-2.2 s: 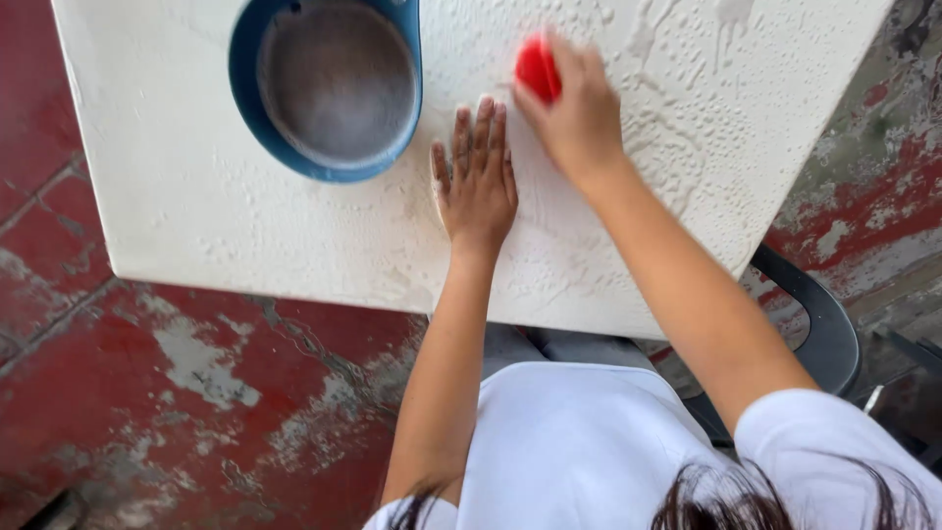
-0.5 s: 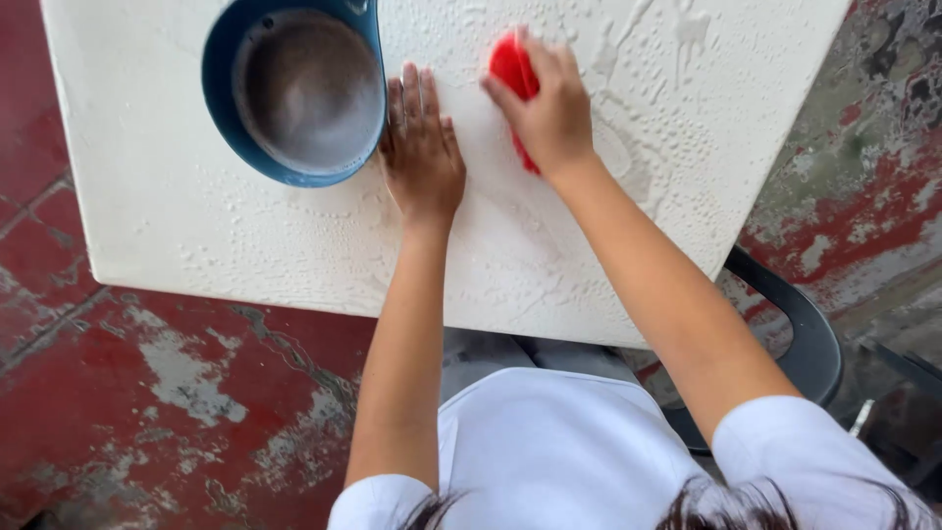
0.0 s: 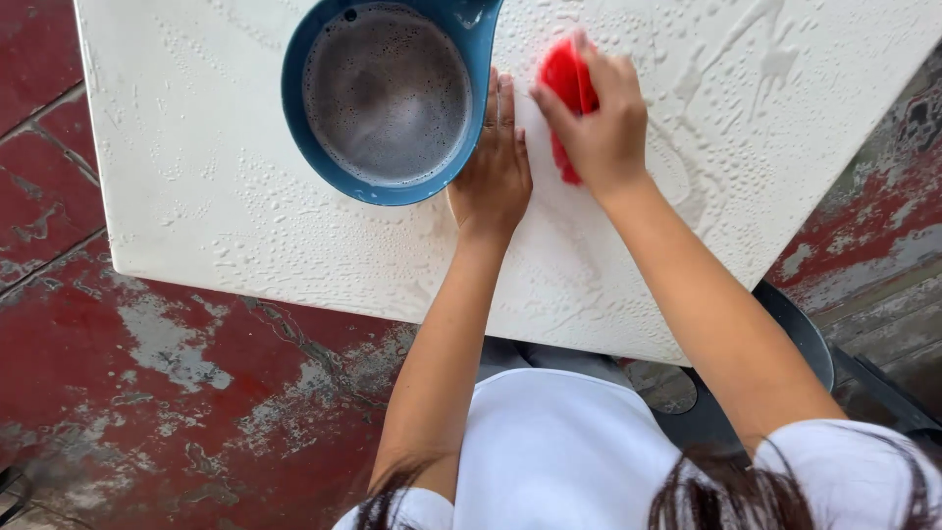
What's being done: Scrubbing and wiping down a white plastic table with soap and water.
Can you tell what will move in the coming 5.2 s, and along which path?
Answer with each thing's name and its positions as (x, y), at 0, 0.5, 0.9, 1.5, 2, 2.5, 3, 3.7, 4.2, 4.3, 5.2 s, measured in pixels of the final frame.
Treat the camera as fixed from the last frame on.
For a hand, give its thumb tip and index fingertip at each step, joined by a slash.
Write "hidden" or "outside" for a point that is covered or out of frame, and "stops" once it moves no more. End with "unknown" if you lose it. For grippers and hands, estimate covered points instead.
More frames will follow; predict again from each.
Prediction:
red scrub brush: (568, 103) (583, 96) (613, 207) (638, 145) (746, 140) (690, 153) (656, 114) (597, 244) (618, 194) (653, 134) (717, 250)
left hand: (515, 134)/(502, 80) (517, 134)/(502, 79) (528, 134)/(520, 82) (535, 145)/(534, 94) (649, 256)/(680, 229) (582, 122)/(599, 71) (583, 121)/(598, 69) (583, 123)/(598, 72) (580, 125)/(596, 74) (580, 123)/(596, 72) (638, 250)/(664, 216)
right hand: (547, 116)/(585, 65) (562, 107)/(606, 57) (584, 207)/(621, 173) (622, 138)/(655, 115) (723, 114)/(765, 105) (636, 167)/(666, 143) (637, 97)/(691, 84) (579, 220)/(621, 200) (602, 169)/(648, 146) (632, 117)/(679, 97) (705, 227)/(744, 218)

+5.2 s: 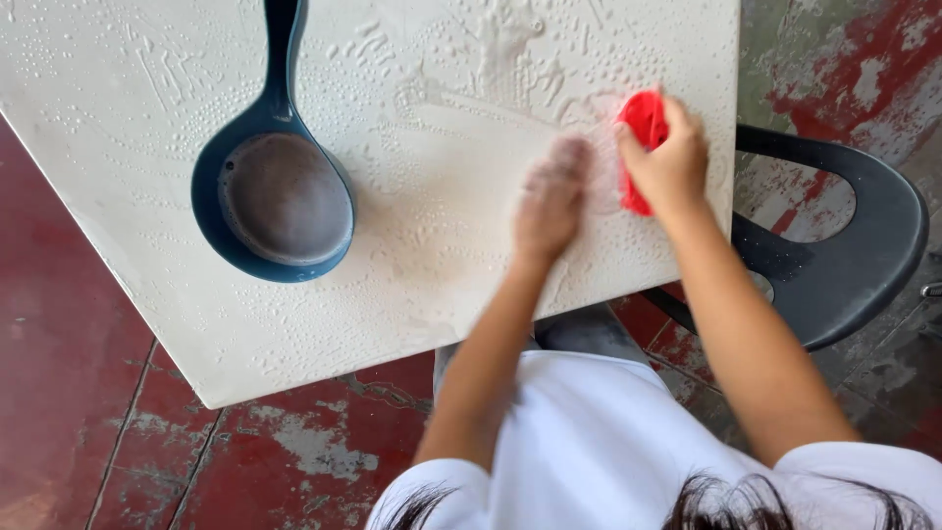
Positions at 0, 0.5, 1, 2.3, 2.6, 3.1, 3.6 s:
red scrub brush: (642, 147) (514, 191) (523, 174) (602, 176) (555, 266) (483, 306) (499, 320)
left hand: (573, 188)/(574, 147) (462, 142)/(451, 99) (445, 147)/(445, 110) (499, 261)/(481, 229) (416, 276)/(402, 244) (321, 306)/(292, 277) (358, 300)/(333, 272)
right hand: (615, 134)/(650, 103) (518, 194)/(526, 163) (512, 175)/(509, 148) (581, 183)/(615, 138) (529, 274)/(556, 238) (460, 321)/(451, 292) (482, 326)/(471, 301)

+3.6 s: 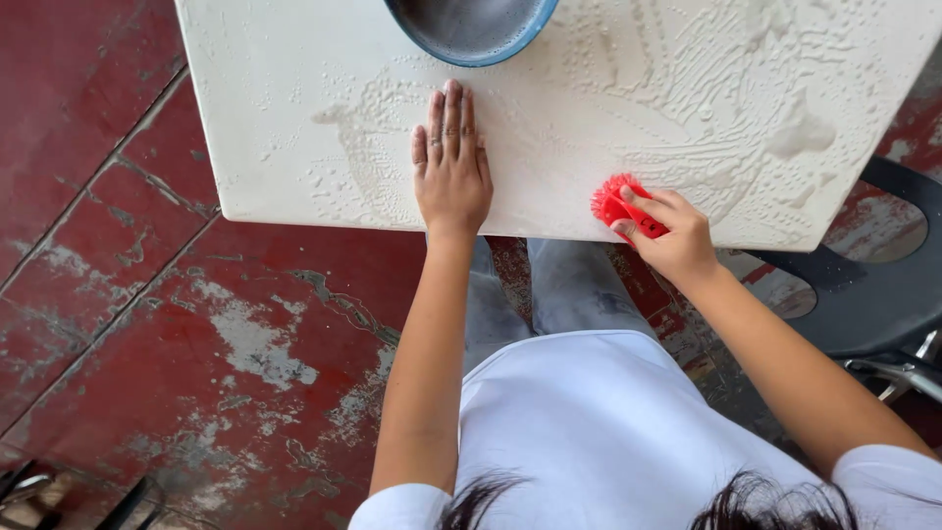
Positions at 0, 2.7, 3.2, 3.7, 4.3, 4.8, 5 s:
red scrub brush: (630, 211) hidden (737, 167) (525, 184) (699, 166) (474, 191) (295, 200)
left hand: (476, 137)/(462, 90) (494, 138)/(477, 87) (656, 193)/(676, 153) (463, 138)/(449, 89) (465, 146)/(448, 96) (315, 192)/(280, 152) (205, 161)/(182, 129)

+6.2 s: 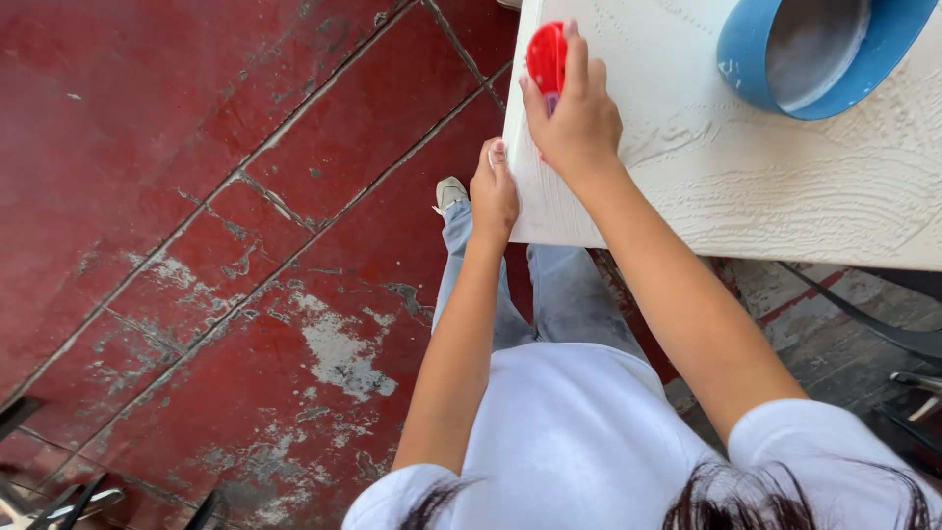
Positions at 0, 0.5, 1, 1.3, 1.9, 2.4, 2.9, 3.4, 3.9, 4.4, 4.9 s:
red scrub brush: (549, 74) (562, 69) (553, 125) (544, 39) outside (531, 32) (545, 42) (695, 190) (675, 122) (605, 94) outside
left hand: (495, 146)/(507, 145) (497, 148)/(510, 144) (497, 148)/(515, 148) (494, 144)/(514, 144) (495, 147)/(512, 147) (495, 144)/(512, 144) (497, 146)/(508, 146) (626, 210)/(639, 165) outside outside outside
right hand: (526, 101)/(573, 40) (533, 99)/(580, 49) (530, 133)/(579, 89) (522, 43)/outside (526, 20)/outside (512, 59)/outside (526, 76)/(563, 6) (671, 187)/(723, 172) (652, 117)/(708, 112) (575, 90)/(644, 73) outside

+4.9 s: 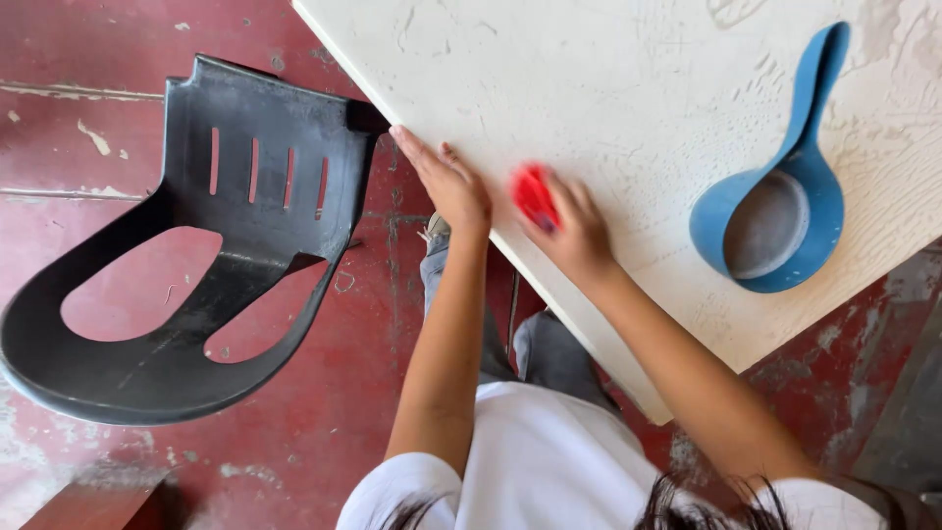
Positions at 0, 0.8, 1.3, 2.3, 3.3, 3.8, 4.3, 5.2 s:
red scrub brush: (537, 200) (530, 250) (519, 237) (542, 255) (537, 261) (485, 180) outside outside
left hand: (442, 145)/(398, 127) (429, 136)/(393, 115) (371, 99)/(369, 83) (419, 96)/(364, 85) (465, 173)/(435, 142) (420, 78)/(347, 67) outside outside
right hand: (527, 219)/(551, 170) (517, 268)/(532, 220) (509, 255)/(525, 207) (524, 264)/(547, 220) (521, 280)/(547, 233) (469, 201)/(495, 148) outside outside

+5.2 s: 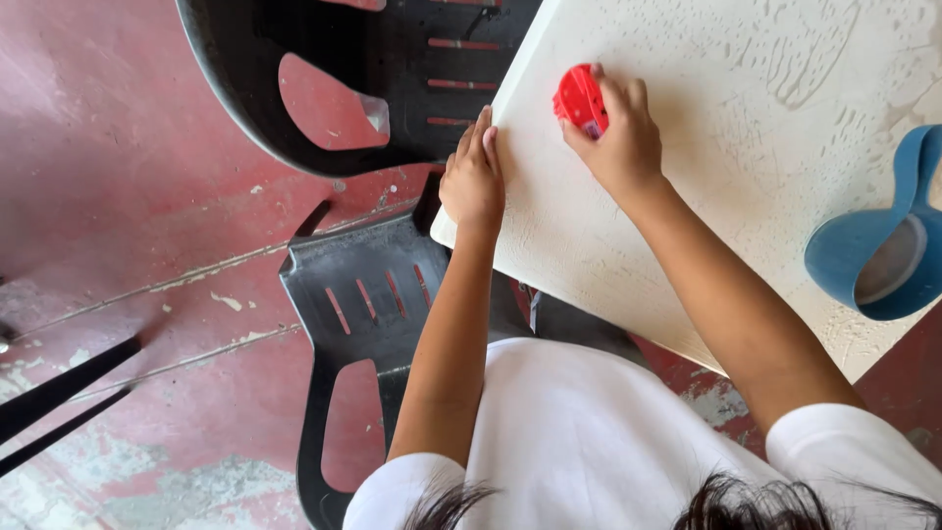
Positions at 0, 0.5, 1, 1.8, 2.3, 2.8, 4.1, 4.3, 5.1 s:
red scrub brush: (583, 105) (536, 202) (665, 138) (750, 328) (734, 160) (655, 191) (617, 310) (593, 274) (615, 311)
left hand: (492, 131)/(485, 110) (493, 128)/(486, 107) (509, 151)/(487, 118) (724, 290)/(740, 258) (609, 130)/(613, 84) (609, 113)/(611, 65) (539, 234)/(522, 208) (525, 234)/(507, 210) (514, 234)/(502, 209)
right hand: (556, 136)/(585, 87) (547, 172)/(569, 120) (629, 170)/(660, 135) (728, 339)/(783, 311) (700, 182)/(752, 145) (637, 209)/(675, 171) (609, 326)/(620, 282) (585, 292)/(597, 244) (602, 321)/(615, 278)

